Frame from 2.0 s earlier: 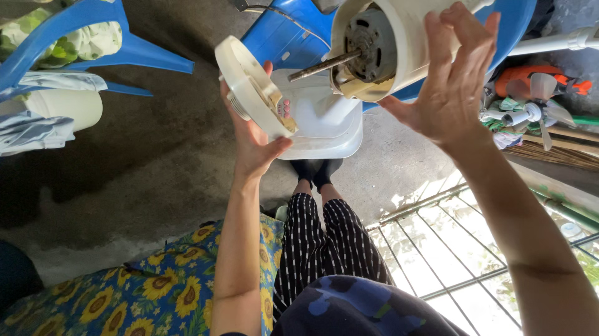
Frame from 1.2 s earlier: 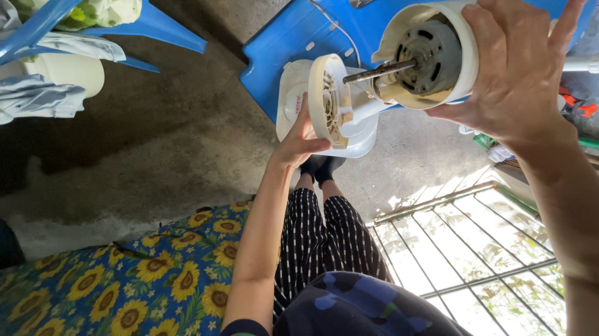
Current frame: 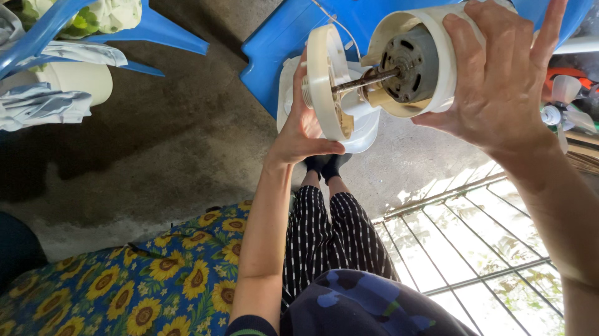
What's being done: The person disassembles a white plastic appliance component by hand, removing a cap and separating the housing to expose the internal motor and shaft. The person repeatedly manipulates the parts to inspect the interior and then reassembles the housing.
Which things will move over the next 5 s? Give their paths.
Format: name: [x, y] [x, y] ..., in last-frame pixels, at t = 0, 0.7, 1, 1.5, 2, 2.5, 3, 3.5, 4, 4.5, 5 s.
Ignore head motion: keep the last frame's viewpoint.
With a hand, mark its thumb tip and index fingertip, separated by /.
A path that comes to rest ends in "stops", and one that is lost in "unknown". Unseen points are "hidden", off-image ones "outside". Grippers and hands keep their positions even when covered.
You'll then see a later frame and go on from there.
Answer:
round white vented motor cap: [328, 84] [367, 81] [374, 79] [379, 73] [377, 74] [375, 78] [383, 76] [384, 80] [394, 77] [395, 77] [393, 71]
white fan motor housing with shaft: [432, 60] [439, 59] [440, 59] [445, 57] [453, 59] [452, 58] [460, 62] [461, 64] [453, 62] [451, 61] [451, 52]
left hand: [342, 154]/[306, 59] [385, 154]/[336, 55] [392, 151]/[344, 50] [394, 148]/[349, 44] [386, 150]/[352, 42] [391, 148]/[348, 46] [393, 145]/[369, 49] [396, 146]/[348, 44] [404, 144]/[367, 44] [407, 143]/[368, 44] [408, 139]/[367, 35]
right hand: [412, 113]/[461, 23] [404, 117]/[457, 22] [404, 118]/[456, 24] [409, 116]/[461, 22] [405, 126]/[453, 29] [406, 127]/[449, 32] [413, 119]/[451, 17] [428, 127]/[418, 19] [421, 129]/[413, 11] [419, 141]/[404, 12] [415, 140]/[426, 1]

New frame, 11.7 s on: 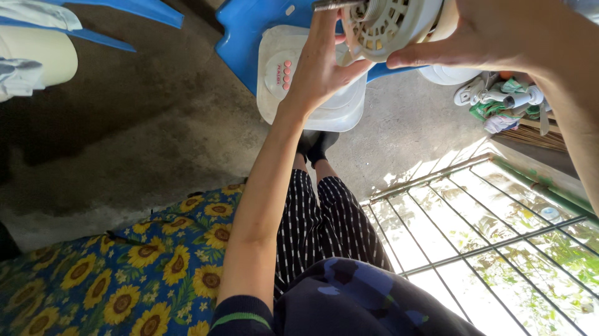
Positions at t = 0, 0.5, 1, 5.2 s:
round white vented motor cap: [388, 19] [388, 25] [392, 23] [362, 7]
left hand: [377, 61]/outside [380, 69]/[353, 3] [378, 73]/[354, 5] outside

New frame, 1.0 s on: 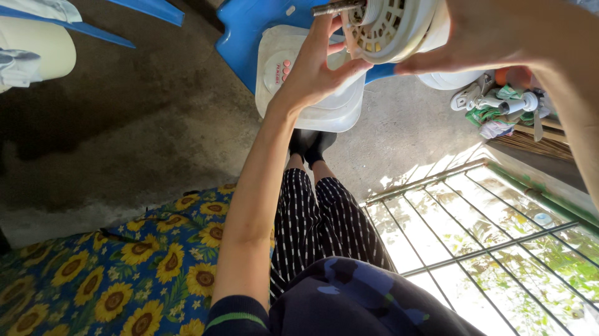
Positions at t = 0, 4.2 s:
round white vented motor cap: [387, 21] [357, 5]
left hand: [372, 70]/[349, 1] outside

